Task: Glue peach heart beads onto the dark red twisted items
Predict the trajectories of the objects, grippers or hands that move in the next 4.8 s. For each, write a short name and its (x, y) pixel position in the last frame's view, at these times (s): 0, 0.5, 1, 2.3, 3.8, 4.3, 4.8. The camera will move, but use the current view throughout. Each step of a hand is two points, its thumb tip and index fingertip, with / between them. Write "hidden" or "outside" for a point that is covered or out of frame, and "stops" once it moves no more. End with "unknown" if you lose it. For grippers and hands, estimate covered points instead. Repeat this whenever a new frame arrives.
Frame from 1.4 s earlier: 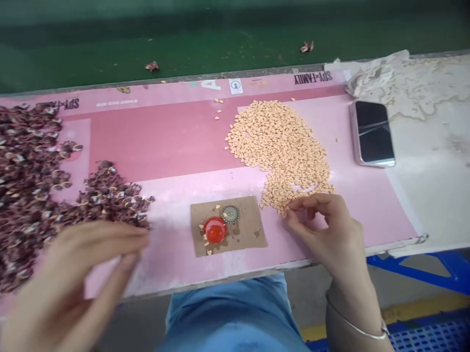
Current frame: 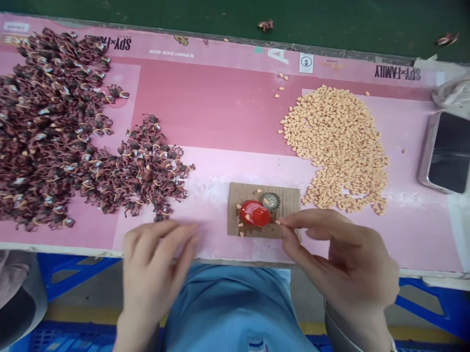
dark red twisted item: hidden (156, 226) (199, 241) (238, 237) (246, 42) stops
peach heart bead: (278, 222) (267, 220) (265, 221) (260, 235) hidden hidden hidden
left hand: (190, 233)/(197, 229) (159, 230)/(155, 244) (186, 245)/(193, 241) (257, 236)/(247, 233) unknown
right hand: (285, 230)/(299, 248) (279, 228)/(272, 239) (280, 233)/(271, 246) (298, 246)/(316, 267) unknown

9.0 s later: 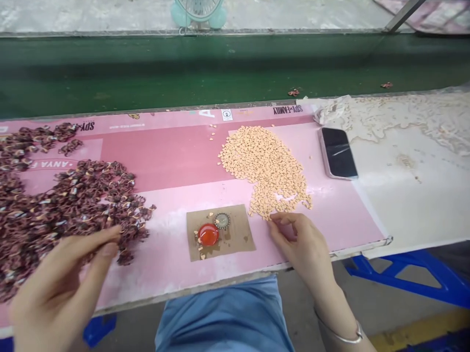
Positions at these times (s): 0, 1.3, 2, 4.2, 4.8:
dark red twisted item: hidden hidden hidden (182, 263) (145, 87)
peach heart bead: (268, 218) (214, 288) (211, 279) hidden hidden
right hand: (273, 222)/(279, 226) (224, 279)/(229, 303) (218, 270)/(212, 283) (263, 232)/(251, 223) (275, 219)/(272, 223)

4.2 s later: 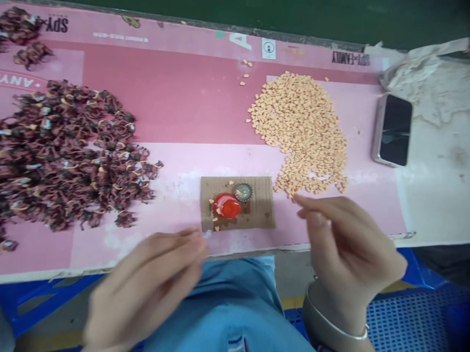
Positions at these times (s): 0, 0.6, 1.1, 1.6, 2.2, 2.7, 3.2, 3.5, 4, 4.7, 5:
dark red twisted item: (203, 236) outside outside stops
dark red twisted item: (156, 167) (156, 167) (156, 167) (156, 167) (156, 167) (157, 178) (194, 235) (236, 298) hidden hidden hidden
peach heart bead: hidden (290, 198) (284, 229) (236, 255) (255, 238) (253, 238) (247, 247) (242, 254) (230, 270) (223, 262) (218, 268)
left hand: (189, 255)/(199, 244) outside (204, 104)/(193, 116) (224, 247)/(232, 266) (150, 220)/(163, 224) (153, 189)/(160, 171) unknown
right hand: (304, 212)/(297, 199) (303, 198)/(299, 201) (289, 215)/(291, 228) (243, 244)/(244, 262) (282, 218)/(283, 225) (257, 238)/(255, 241) (259, 259)/(257, 274) (244, 276)/(231, 283) (241, 256)/(237, 269) (242, 240)/(236, 254) (240, 244)/(235, 258)

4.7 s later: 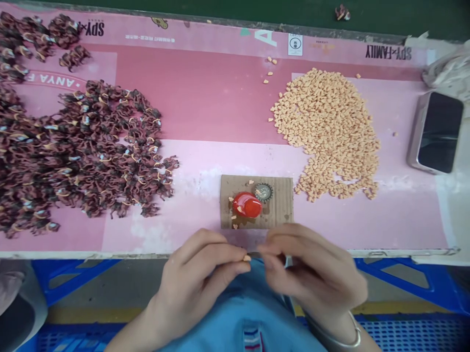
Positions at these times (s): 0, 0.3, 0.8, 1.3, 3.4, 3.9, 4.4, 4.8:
dark red twisted item: hidden hidden hidden (190, 231) outside outside stops
peach heart bead: (247, 258) (242, 264) (244, 261) (264, 208) hidden hidden hidden hidden
left hand: (241, 258)/(241, 260) (236, 257)/(241, 264) (228, 253)/(242, 260) (185, 236)/(184, 242) outside outside (219, 240)/(251, 251) (199, 237)/(220, 240)
right hand: (263, 238)/(258, 252) (261, 243)/(257, 256) (255, 253)/(248, 269) (270, 209)/(266, 217) (355, 208)/(349, 196) (333, 193)/(326, 193) (326, 199)/(342, 195) (317, 208)/(319, 205)

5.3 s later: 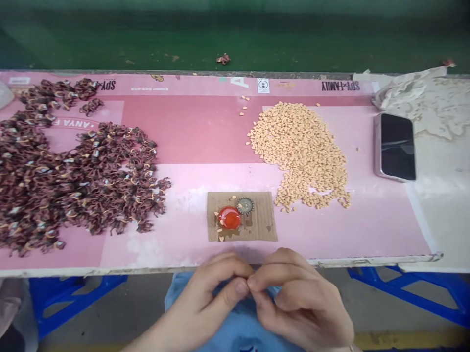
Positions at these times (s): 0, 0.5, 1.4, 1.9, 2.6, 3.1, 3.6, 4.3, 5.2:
dark red twisted item: (145, 226) (145, 226) (145, 226) (147, 225) (144, 231) (150, 234) (184, 258) (207, 275) (216, 268)
peach heart bead: (268, 243) (230, 282) (220, 287) (243, 222) (242, 218) (240, 218) (240, 247) (246, 268) (219, 267)
left hand: (256, 278)/(257, 296) (222, 269)/(227, 289) (216, 274)/(213, 297) (143, 230)/(142, 226) (141, 234)/(144, 228) (152, 233)/(151, 227) (184, 258)/(188, 245) (206, 281)/(223, 261) (211, 260)/(227, 253)
right hand: (260, 271)/(286, 318) (235, 277)/(228, 277) (215, 279)/(222, 288) (245, 219)/(249, 227) (247, 215)/(247, 224) (249, 215)/(246, 225) (244, 238)/(242, 251) (242, 262)/(240, 269) (228, 250)/(223, 269)

